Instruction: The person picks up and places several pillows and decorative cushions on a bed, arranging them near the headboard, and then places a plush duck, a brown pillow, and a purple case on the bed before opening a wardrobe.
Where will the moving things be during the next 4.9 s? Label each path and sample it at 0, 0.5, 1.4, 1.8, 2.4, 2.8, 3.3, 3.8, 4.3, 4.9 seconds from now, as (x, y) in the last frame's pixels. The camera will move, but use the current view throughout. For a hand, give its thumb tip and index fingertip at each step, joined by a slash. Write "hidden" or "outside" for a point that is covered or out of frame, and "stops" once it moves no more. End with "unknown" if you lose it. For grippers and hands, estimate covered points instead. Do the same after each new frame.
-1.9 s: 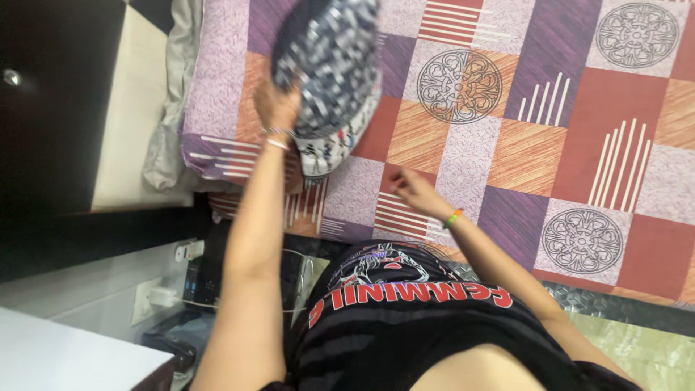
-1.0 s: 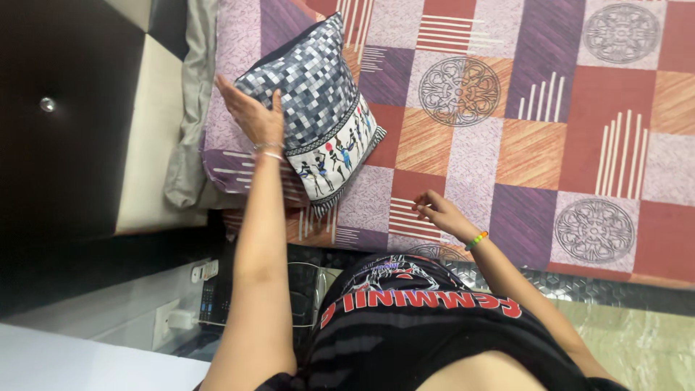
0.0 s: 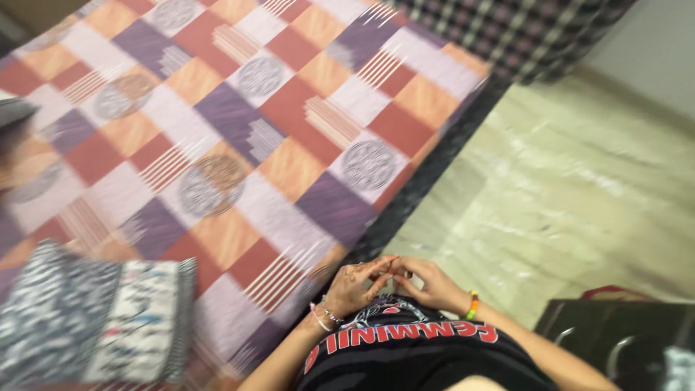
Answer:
left hand: (390, 278)/(395, 255) (576, 218)/(591, 203) outside outside outside outside outside outside outside outside
right hand: (397, 280)/(394, 273) (574, 223)/(577, 215) outside outside outside outside outside outside outside outside

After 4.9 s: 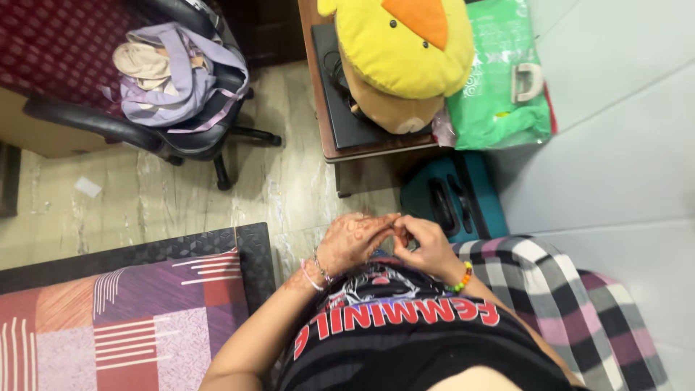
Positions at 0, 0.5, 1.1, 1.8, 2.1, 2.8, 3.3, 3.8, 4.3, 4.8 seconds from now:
yellow plush duck cushion: (404, 41) (404, 41) (406, 48) (299, 8) (207, 91) (39, 79) outside outside outside outside
left hand: (389, 232)/(394, 215) (386, 76)/(378, 69) (390, 43)/(365, 28) (242, 32)/(204, 23) (120, 125)/(106, 130) outside outside outside outside outside
right hand: (393, 239)/(396, 229) outside outside outside (239, 17)/(236, 7) outside outside outside outside outside

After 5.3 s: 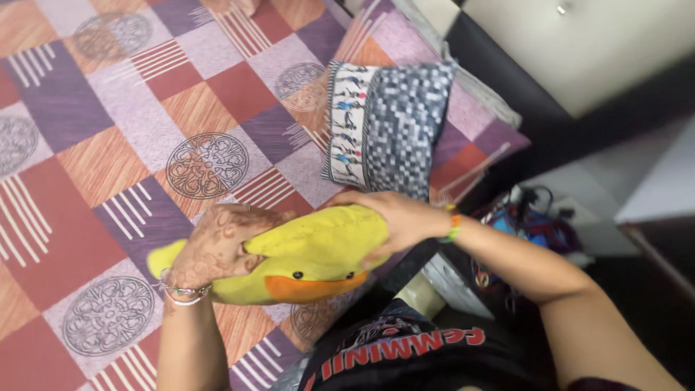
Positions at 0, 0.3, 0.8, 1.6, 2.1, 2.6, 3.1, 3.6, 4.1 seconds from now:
yellow plush duck cushion: (293, 256) (266, 166) outside (330, 13) (325, 18) stops
left hand: (277, 249)/(281, 225) (269, 110)/(246, 83) (287, 111)/(261, 98) (307, 68)/(289, 40) (359, 163)/(350, 137) outside outside unknown
right hand: (371, 259)/(337, 202) (328, 119)/(318, 90) outside outside (379, 147)/(366, 146) outside outside unknown

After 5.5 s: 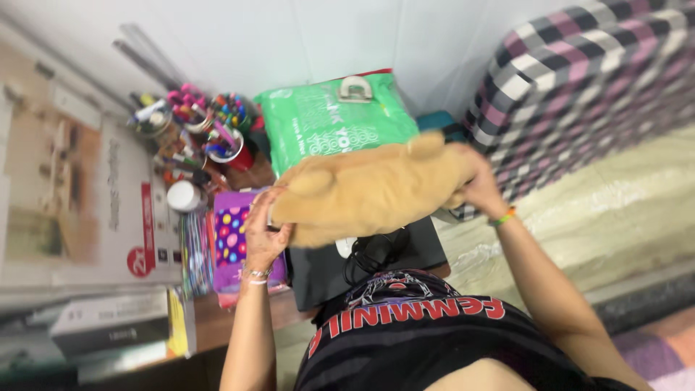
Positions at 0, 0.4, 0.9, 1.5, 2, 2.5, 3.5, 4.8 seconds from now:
brown plush bear pillow: (369, 191) (446, 233) (574, 378) outside outside outside outside outside
left hand: (297, 216)/(280, 190) (391, 192)/(392, 177) (683, 364)/(676, 349) outside outside outside unknown
right hand: (443, 189)/(449, 153) (570, 246)/(579, 224) outside outside outside unknown

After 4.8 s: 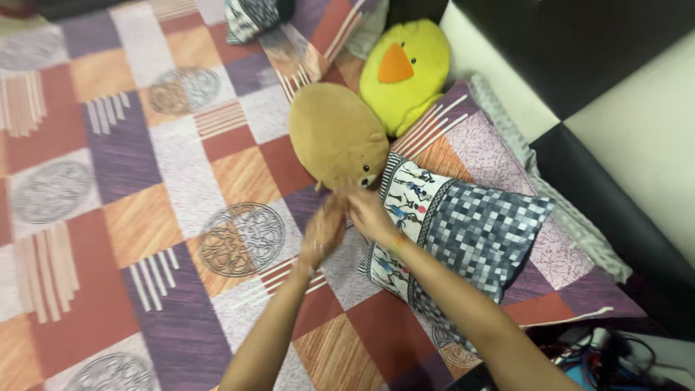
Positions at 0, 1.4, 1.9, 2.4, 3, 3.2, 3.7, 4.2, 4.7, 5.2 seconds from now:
left hand: (343, 222)/(345, 202) outside unknown
right hand: (353, 212)/(344, 192) outside unknown

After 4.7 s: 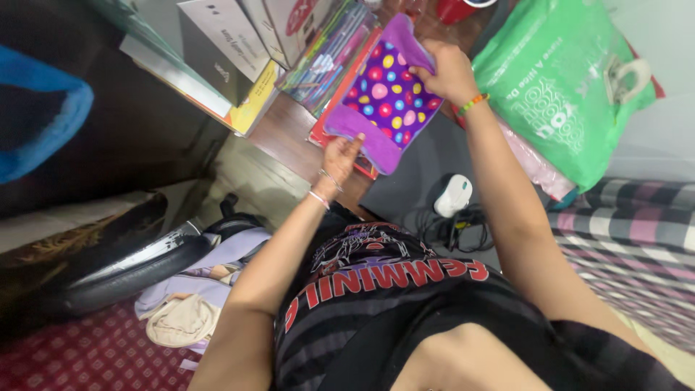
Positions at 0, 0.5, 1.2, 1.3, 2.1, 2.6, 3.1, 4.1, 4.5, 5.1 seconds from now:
purple polka-dot case with red box: (387, 96) (380, 102) (367, 125) (366, 136) outside outside outside outside outside outside
left hand: (364, 138)/(363, 145) (345, 154)/(335, 158) (323, 167)/(308, 147) (316, 175)/(305, 154) outside outside outside outside outside outside
right hand: (413, 71)/(422, 55) (405, 70)/(421, 48) (401, 104)/(395, 89) (408, 117)/(399, 98) outside outside outside outside outside outside

